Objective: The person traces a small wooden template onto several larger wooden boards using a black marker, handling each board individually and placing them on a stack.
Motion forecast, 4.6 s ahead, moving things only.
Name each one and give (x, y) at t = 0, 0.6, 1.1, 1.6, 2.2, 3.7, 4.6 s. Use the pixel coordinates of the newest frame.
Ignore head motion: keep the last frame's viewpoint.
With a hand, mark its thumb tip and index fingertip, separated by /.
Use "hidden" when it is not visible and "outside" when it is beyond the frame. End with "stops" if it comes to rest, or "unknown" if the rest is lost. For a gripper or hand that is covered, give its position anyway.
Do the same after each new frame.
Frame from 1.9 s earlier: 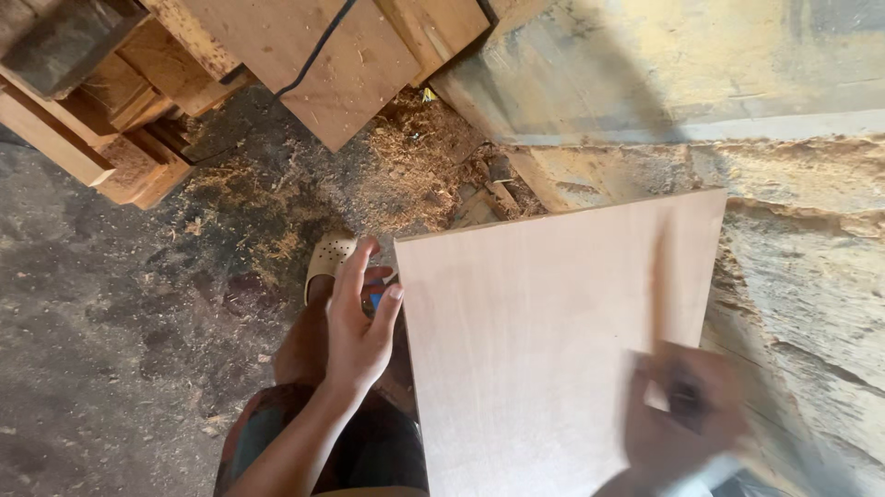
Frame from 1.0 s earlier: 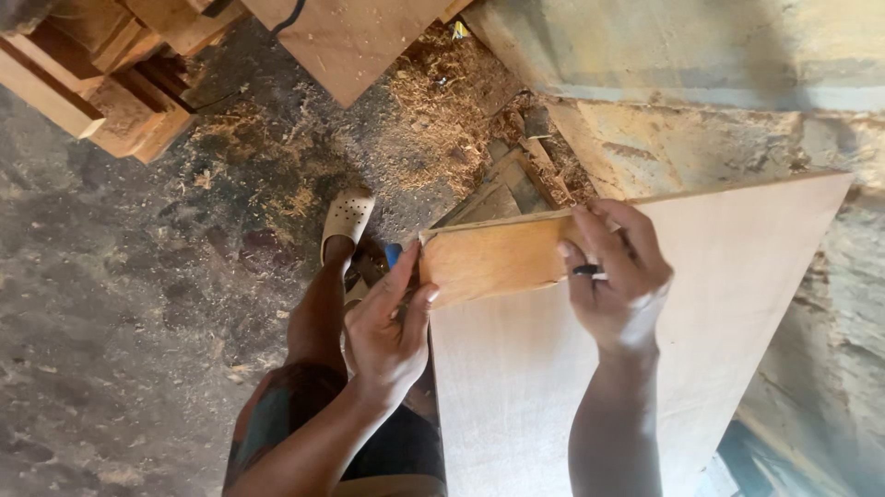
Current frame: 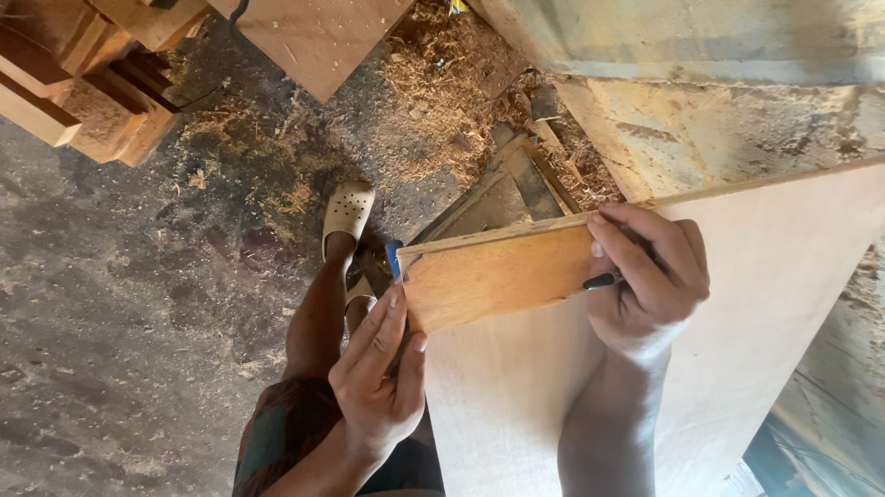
black-capped marker pen: (603, 282) (611, 281) (618, 273) (618, 270) (622, 269) (734, 419) (471, 261)
left hand: (415, 333)/(396, 293) (420, 335)/(402, 298) (423, 335)/(405, 301) (424, 334)/(407, 301) (415, 336)/(400, 301) (464, 292)/(456, 274) (466, 288)/(459, 272)
right hand: (606, 234)/(594, 220) (603, 233)/(603, 218) (596, 230)/(617, 215) (597, 229)/(617, 215) (602, 232)/(614, 221) (701, 337)/(647, 298) (411, 287)/(409, 274)

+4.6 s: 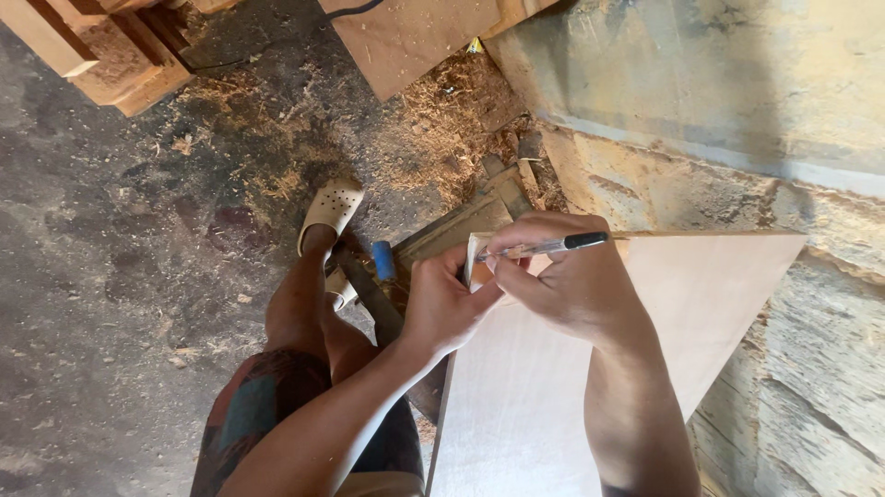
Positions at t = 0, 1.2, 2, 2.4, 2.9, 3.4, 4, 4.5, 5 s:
small orange wooden template: (532, 265) (521, 325) (656, 399) (623, 331) (648, 301) (643, 301) (644, 300) (641, 301) (660, 300)
black-capped marker pen: (549, 247) (607, 340) (589, 473) (640, 365) (692, 324) (688, 339) stops
left hand: (516, 275)/(505, 263) (466, 329)/(449, 309) (496, 359)/(485, 312) (571, 365)/(610, 305) (571, 336)/(593, 298) (573, 332)/(592, 299) (572, 331)/(590, 299) (565, 329)/(581, 300) (622, 317)/(636, 271)
right hand: (493, 261)/(493, 251) (577, 339)/(617, 304) (602, 435)/(627, 439) (634, 342)/(672, 332) (687, 302)/(722, 288) (682, 302)/(708, 291) stops

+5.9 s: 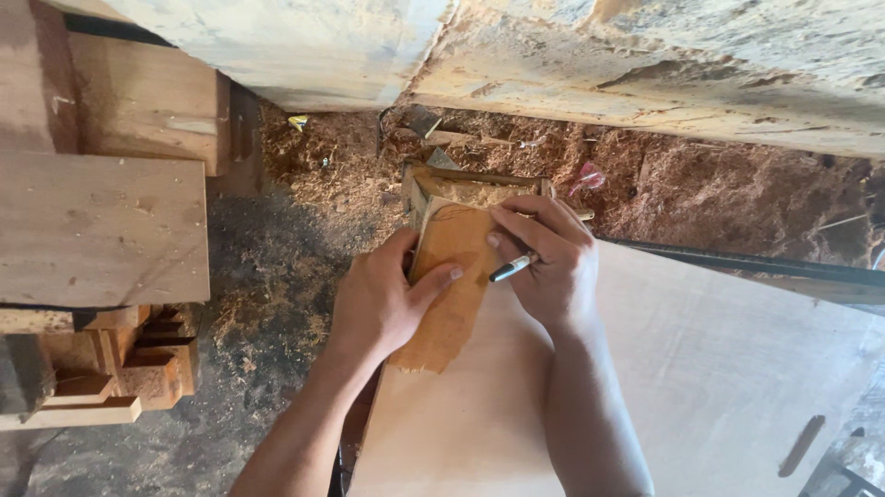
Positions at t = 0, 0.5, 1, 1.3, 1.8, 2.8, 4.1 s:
black-capped marker pen: (514, 266) (526, 267) (528, 268) (527, 269) (531, 267) (527, 269) (547, 186)
left hand: (454, 272)/(422, 247) (401, 377)/(383, 349) (393, 365)/(385, 348) (392, 362)/(386, 347) (392, 363)/(388, 349) (394, 364)/(388, 351) (445, 257)/(429, 267)
right hand: (493, 236)/(497, 210) (496, 231)/(495, 210) (496, 233)/(495, 210) (496, 234)/(495, 211) (495, 235)/(495, 212) (492, 234)/(494, 212) (463, 212)/(461, 207)

